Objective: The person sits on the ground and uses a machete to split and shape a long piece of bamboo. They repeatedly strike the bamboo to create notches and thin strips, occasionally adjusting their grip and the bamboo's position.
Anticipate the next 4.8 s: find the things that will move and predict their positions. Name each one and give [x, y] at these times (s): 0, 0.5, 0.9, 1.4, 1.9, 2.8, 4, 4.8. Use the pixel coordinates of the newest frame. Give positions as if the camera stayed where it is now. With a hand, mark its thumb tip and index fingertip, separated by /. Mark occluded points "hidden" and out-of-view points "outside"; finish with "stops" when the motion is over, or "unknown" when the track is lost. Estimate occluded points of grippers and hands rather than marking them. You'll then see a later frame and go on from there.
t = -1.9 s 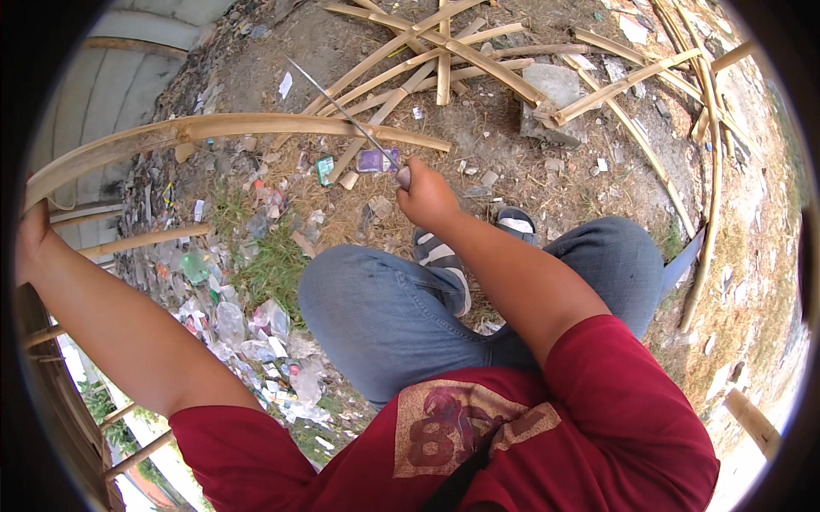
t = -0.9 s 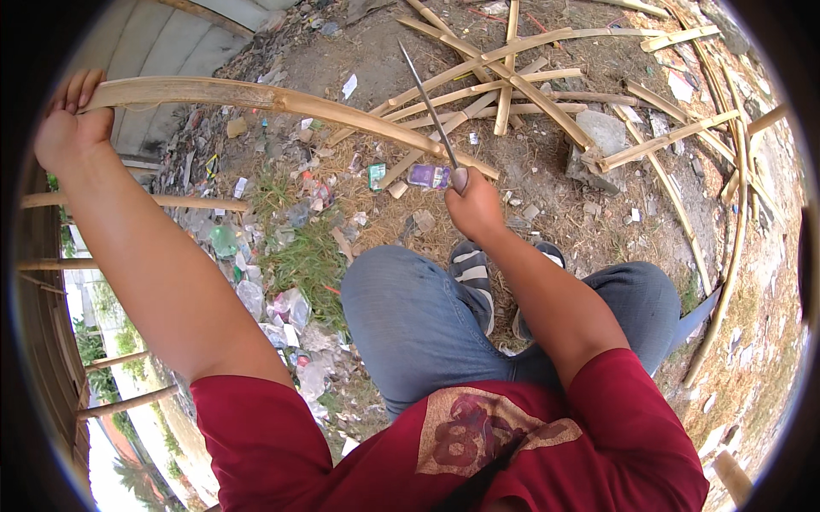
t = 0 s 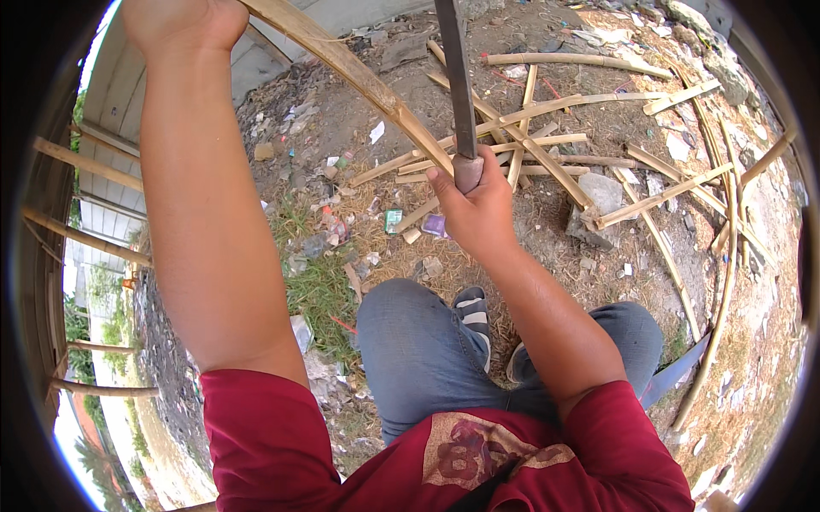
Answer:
machete: [461, 96] [503, 30] [654, 1] [699, 83] [599, 195] [513, 146] [395, 194] [418, 188]
long split bamboo strip: [372, 87] [450, 64] [540, 72] [529, 106] [358, 164] [355, 182] [340, 189] [346, 184]
right hand: [435, 175]/[455, 161] [466, 100]/[492, 85] [564, 12]/[581, 25] [674, 45]/[674, 56] [579, 190]/[575, 201] [510, 204]/[526, 204] [450, 242]/[458, 231] [465, 238]/[473, 234]

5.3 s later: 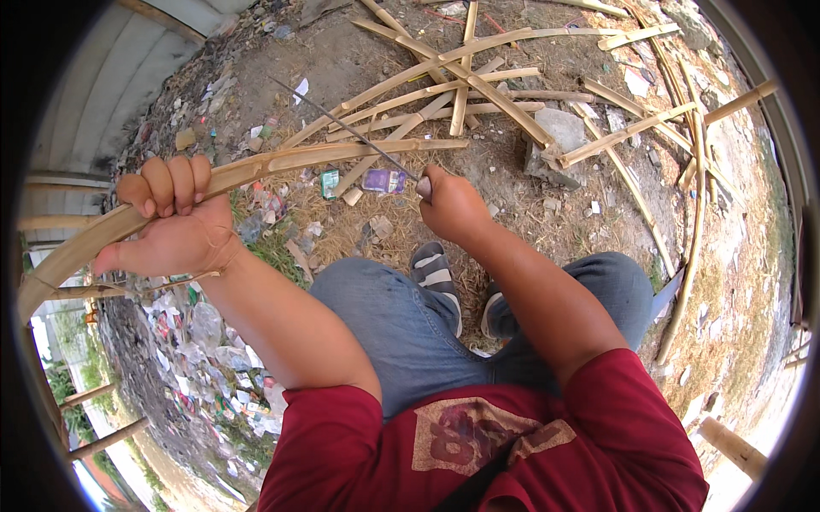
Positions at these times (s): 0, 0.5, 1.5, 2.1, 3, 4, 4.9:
machete: [365, 141] [384, 141] [406, 140] [411, 143] [407, 144] [399, 152] [372, 150]
long split bamboo strip: [256, 165] [261, 163] [256, 164] [255, 167] [251, 168] [251, 167] [241, 174]
right hand: [421, 196]/[428, 186] [433, 195]/[440, 186] [436, 190]/[444, 188] [445, 199]/[452, 192] [450, 198]/[461, 193] [446, 209]/[449, 197] [421, 211]/[425, 200]

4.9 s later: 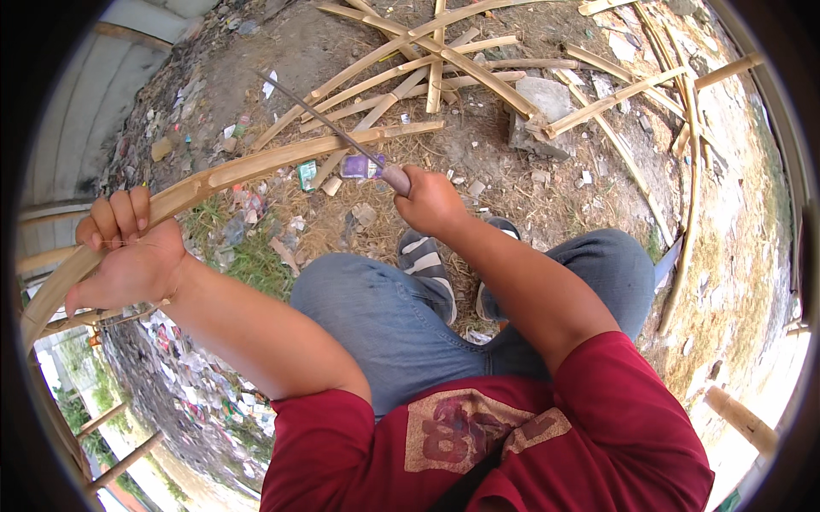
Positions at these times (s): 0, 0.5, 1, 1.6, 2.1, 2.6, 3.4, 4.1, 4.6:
machete: [346, 137] [370, 136] [411, 135] [421, 140] [426, 145] [330, 151] [449, 151] [423, 149] [415, 173]
long split bamboo strip: [205, 183] [201, 189] [203, 184] [202, 180] [203, 184] [203, 184] [203, 187] [196, 199] [164, 225]
left hand: [67, 320]/[101, 247] [72, 320]/[106, 241] [72, 318]/[105, 240] [68, 317]/[102, 234] [70, 315]/[101, 238] [69, 319]/[102, 237] [77, 318]/[107, 256] [65, 342]/[95, 259] [62, 329]/[89, 271]
right hand: [404, 197]/[407, 184] [417, 197]/[421, 186] [442, 194]/[447, 184] [447, 199]/[453, 193] [443, 206]/[449, 195] [409, 204]/[411, 190] [453, 204]/[462, 194] [442, 211]/[449, 198] [448, 221]/[454, 213]

